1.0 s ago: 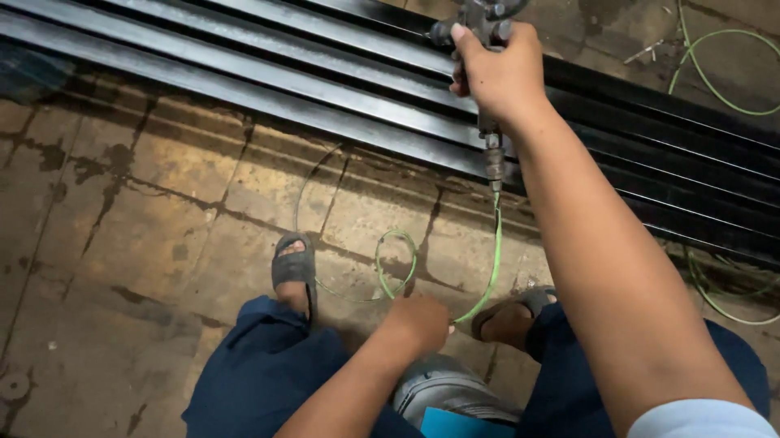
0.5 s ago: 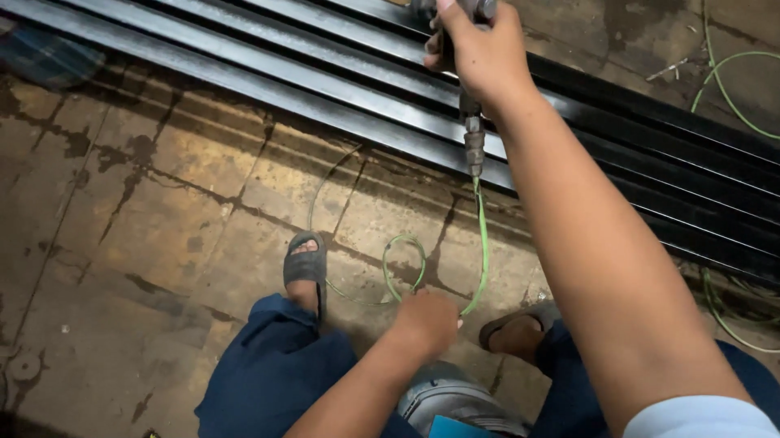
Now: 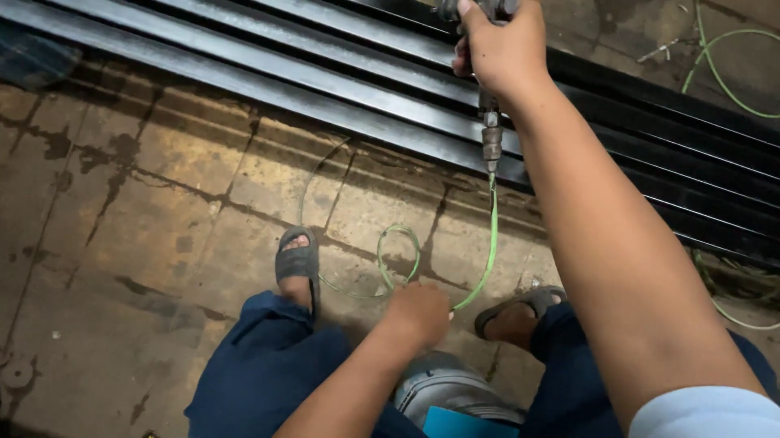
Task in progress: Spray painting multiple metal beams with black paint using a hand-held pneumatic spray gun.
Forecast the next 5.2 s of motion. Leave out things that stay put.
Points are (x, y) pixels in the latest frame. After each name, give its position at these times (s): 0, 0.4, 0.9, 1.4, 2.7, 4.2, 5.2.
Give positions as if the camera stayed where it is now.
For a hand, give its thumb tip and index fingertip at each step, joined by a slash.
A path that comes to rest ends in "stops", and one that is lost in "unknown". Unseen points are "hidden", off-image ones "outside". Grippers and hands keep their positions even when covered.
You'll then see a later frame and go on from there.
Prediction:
pneumatic spray gun with paint cup: (490, 12) (565, 37) (654, 111) (681, 165) (520, 77) (431, 25) (530, 74)
green air hose: (470, 299) (481, 313) (487, 344) (483, 362) (473, 349) (466, 312) (474, 334)
left hand: (453, 314)/(439, 307) (449, 320)/(440, 317) (452, 346)/(431, 347) (444, 356)/(427, 354) (439, 366)/(429, 351) (437, 336)/(438, 332) (424, 346)/(419, 347)
right hand: (466, 2)/(482, 9) (542, 34)/(543, 56) (632, 109)/(617, 119) (653, 162)/(643, 164) (491, 89)/(503, 112) (406, 39)/(419, 52) (504, 83)/(509, 101)

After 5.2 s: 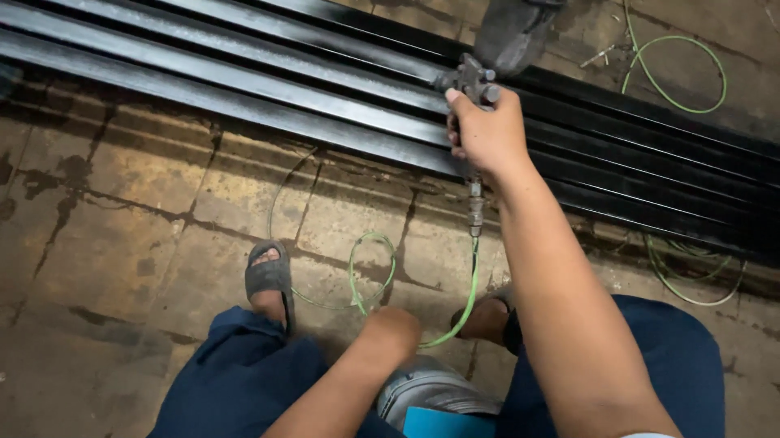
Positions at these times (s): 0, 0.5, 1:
pneumatic spray gun with paint cup: (474, 80) (540, 108) (599, 135)
right hand: (452, 90)/(458, 107) (516, 115)/(514, 126) (577, 136)/(573, 144)

